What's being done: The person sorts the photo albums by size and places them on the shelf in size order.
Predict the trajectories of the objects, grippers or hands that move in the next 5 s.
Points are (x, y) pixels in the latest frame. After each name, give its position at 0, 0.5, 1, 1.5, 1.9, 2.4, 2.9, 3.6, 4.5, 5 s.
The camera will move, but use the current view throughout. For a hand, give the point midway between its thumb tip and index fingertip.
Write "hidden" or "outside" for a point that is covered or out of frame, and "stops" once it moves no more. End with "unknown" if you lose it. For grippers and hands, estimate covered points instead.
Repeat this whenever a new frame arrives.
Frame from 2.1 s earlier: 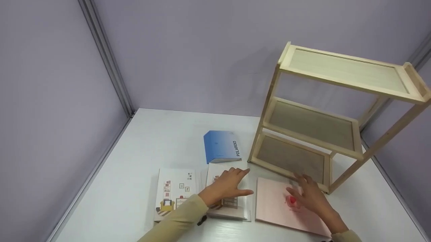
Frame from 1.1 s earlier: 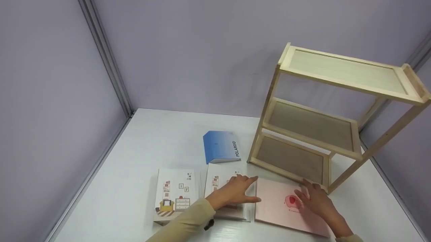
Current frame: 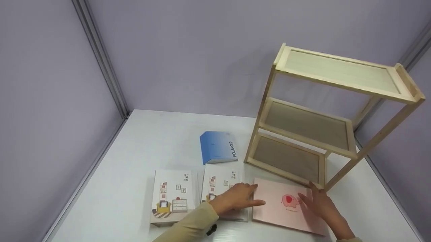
pink elephant photo album: (287, 206) (287, 206) (287, 206) (287, 205) (286, 203) (286, 200) (285, 198) (285, 198) (286, 197) (286, 194)
right hand: (304, 186) (308, 189) (308, 192) (309, 195) (309, 195) (309, 194) (304, 200) stops

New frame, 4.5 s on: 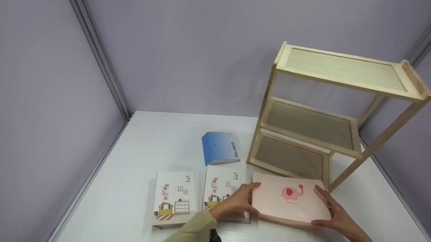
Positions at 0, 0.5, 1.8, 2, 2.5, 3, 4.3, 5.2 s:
pink elephant photo album: (289, 198) (289, 195) (289, 188) (289, 187) (289, 184) (288, 182) (288, 177) (289, 174)
left hand: (261, 197) (259, 194) (257, 187) (256, 185) (255, 183) (253, 179) (253, 176) (252, 172)
right hand: (311, 198) (309, 199) (313, 194) (312, 193) (310, 194) (309, 191) (310, 188) (311, 188)

